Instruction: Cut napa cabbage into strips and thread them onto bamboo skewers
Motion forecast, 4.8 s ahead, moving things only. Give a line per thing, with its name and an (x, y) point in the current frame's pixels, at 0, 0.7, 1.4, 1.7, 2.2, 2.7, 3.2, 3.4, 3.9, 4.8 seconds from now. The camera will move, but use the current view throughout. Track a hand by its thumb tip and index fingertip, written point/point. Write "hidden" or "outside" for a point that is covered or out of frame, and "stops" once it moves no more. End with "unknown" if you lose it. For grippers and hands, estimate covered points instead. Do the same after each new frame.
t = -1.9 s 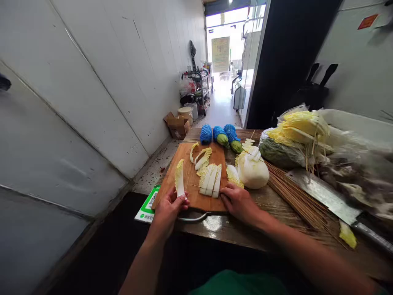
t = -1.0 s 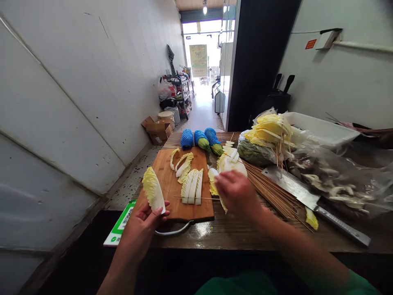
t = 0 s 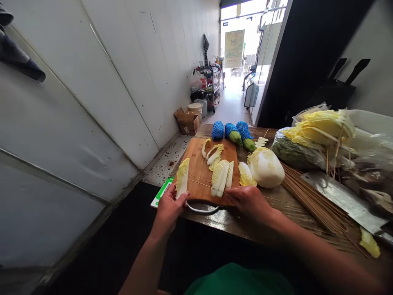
napa cabbage leaf with white stem: (182, 178) (199, 177) (192, 171) (197, 176) (195, 176) (199, 180) (209, 181) (206, 186) (203, 192) (197, 193)
skewer with two cabbage strips: (219, 177) (220, 178) (221, 178) (221, 178) (221, 178) (220, 179) (218, 181) (216, 184) (213, 187) (212, 188)
left hand: (190, 191)/(184, 182) (192, 188)/(191, 181) (189, 185)/(187, 180) (190, 185)/(189, 179) (188, 184)/(186, 175) (193, 189)/(192, 177) (206, 197)/(206, 192) (201, 197)/(203, 193) (203, 204)/(203, 195) (208, 206)/(204, 192)
right hand: (227, 195)/(226, 200) (229, 198)/(227, 201) (231, 198)/(227, 201) (231, 197)/(227, 199) (231, 197)/(227, 199) (231, 199)/(226, 201) (228, 203)/(221, 201) (226, 202)/(220, 203) (224, 203)/(219, 204) (216, 190)/(221, 190)

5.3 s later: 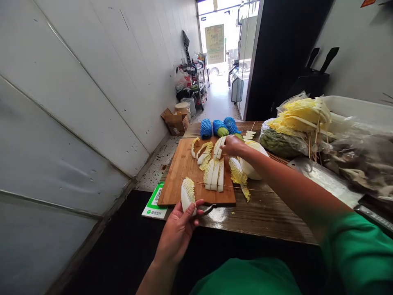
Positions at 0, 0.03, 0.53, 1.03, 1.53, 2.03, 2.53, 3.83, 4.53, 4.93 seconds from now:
napa cabbage leaf with white stem: (188, 195) (188, 195) (188, 196) (175, 174) (206, 173) (193, 170) (193, 170) (192, 199) (189, 186) (190, 198)
skewer with three cabbage strips: (214, 175) (214, 175) (209, 176) (220, 188) (313, 189) (334, 187) (343, 189) (190, 193) (211, 198) (208, 196)
left hand: (197, 205)/(195, 198) (196, 205)/(194, 198) (188, 204)/(191, 199) (180, 183)/(182, 183) (199, 166)/(196, 169) (231, 163)/(236, 163) (233, 160)/(238, 159) (176, 193)/(180, 190) (191, 206)/(190, 193) (190, 208)/(184, 196)

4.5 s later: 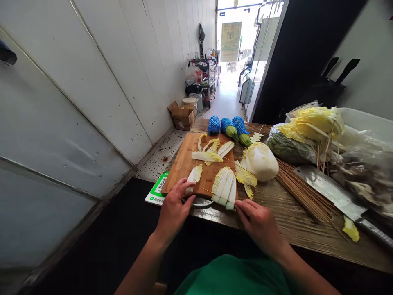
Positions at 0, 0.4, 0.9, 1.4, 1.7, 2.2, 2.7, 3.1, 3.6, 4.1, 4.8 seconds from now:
napa cabbage leaf with white stem: (194, 177) (194, 188) (200, 190) (200, 186) (198, 188) (197, 174) (202, 178) (203, 181) (199, 183) (200, 178) (198, 175)
skewer with three cabbage strips: (224, 187) (220, 186) (215, 192) (218, 192) (219, 193) (234, 194) (231, 194) (228, 193) (227, 194) (237, 192) (229, 197)
left hand: (196, 196)/(195, 184) (195, 197)/(189, 185) (194, 201)/(193, 189) (193, 203)/(200, 196) (196, 209)/(200, 198) (195, 188)/(195, 180) (199, 191)/(198, 181) (200, 194)/(199, 181) (201, 197)/(196, 180) (200, 192)/(196, 176) (199, 190)/(200, 189)
right hand: (239, 207)/(232, 207) (233, 207)/(227, 208) (228, 215)/(224, 219) (229, 214)/(227, 220) (230, 216)/(228, 221) (252, 214)/(243, 213) (248, 215)/(240, 212) (245, 214)/(237, 209) (245, 215)/(237, 209) (263, 210)/(254, 204) (247, 218)/(243, 210)

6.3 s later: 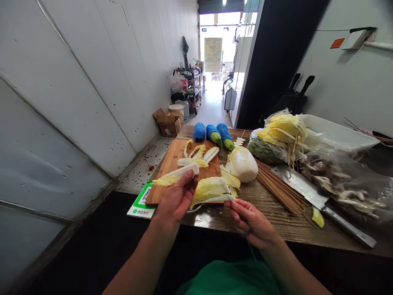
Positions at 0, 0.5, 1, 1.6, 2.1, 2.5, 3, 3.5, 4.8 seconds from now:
napa cabbage leaf with white stem: (176, 175) (187, 166) (189, 180) (194, 177) (195, 183) (197, 184) (193, 171) (188, 176) (188, 176)
skewer with three cabbage strips: (212, 190) (209, 192) (212, 199) (211, 199) (210, 197) (210, 198) (260, 177) (285, 185) (235, 172)
yellow-edged napa cabbage strip: (230, 178) (230, 178) (230, 178) (230, 178) (230, 178) (230, 178) (230, 178) (230, 178) (185, 175)
left hand: (191, 175)/(189, 170) (197, 169)/(195, 166) (192, 192)/(194, 188) (195, 184)/(193, 180) (202, 178)/(202, 176) (201, 177)/(204, 175) (188, 175)/(195, 171) (228, 183)/(226, 176) (185, 167)/(178, 154)
right hand: (232, 202)/(227, 206) (232, 203)/(227, 210) (233, 198)/(230, 204) (228, 199)/(231, 205) (228, 191)/(225, 198) (226, 187)/(229, 197) (284, 191)/(279, 186) (311, 203)/(310, 196) (248, 189)/(242, 182)

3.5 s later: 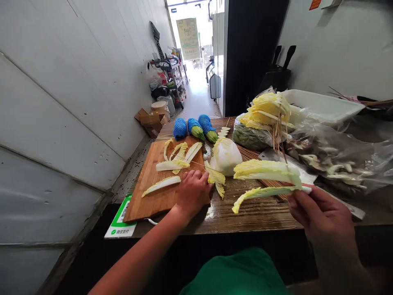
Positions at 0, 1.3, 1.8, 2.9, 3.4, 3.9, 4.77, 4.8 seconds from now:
skewer with three cabbage strips: (267, 178) (208, 176) (194, 198) (196, 197) (196, 196) (197, 197) (198, 203) (198, 203)
yellow-edged napa cabbage strip: (216, 175) (159, 186) (147, 216) (151, 216) (175, 198) (176, 194) (178, 198) (178, 198)
left hand: (210, 184)/(207, 176) (155, 178)/(148, 163) (142, 212)/(137, 195) (152, 200)/(152, 199) (175, 195)/(170, 182) (175, 209)/(175, 206) (168, 211)/(174, 206) (168, 211)/(174, 206)
right hand: (294, 196)/(293, 187) (224, 193)/(218, 185) (212, 213)/(205, 204) (209, 211)/(215, 217) (210, 210)/(215, 216) (209, 213)/(214, 219) (211, 222)/(206, 226) (211, 222)/(206, 226)

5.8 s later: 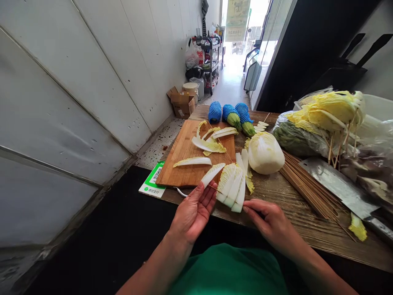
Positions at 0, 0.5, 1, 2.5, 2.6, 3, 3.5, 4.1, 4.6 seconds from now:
left hand: (204, 185)/(206, 181) (204, 185)/(209, 181) (206, 184)/(210, 180) (207, 185)/(210, 181) (207, 185)/(211, 181) (208, 184)/(211, 181) (210, 185)/(213, 183) (212, 184)/(215, 180) (217, 187)/(219, 182)
right hand: (245, 209)/(236, 209) (247, 208)/(238, 209) (248, 205)/(242, 208) (249, 207)/(240, 208) (249, 207)/(240, 208) (250, 205)/(242, 210) (249, 204)/(243, 212) (245, 202)/(239, 208) (228, 194)/(230, 175)

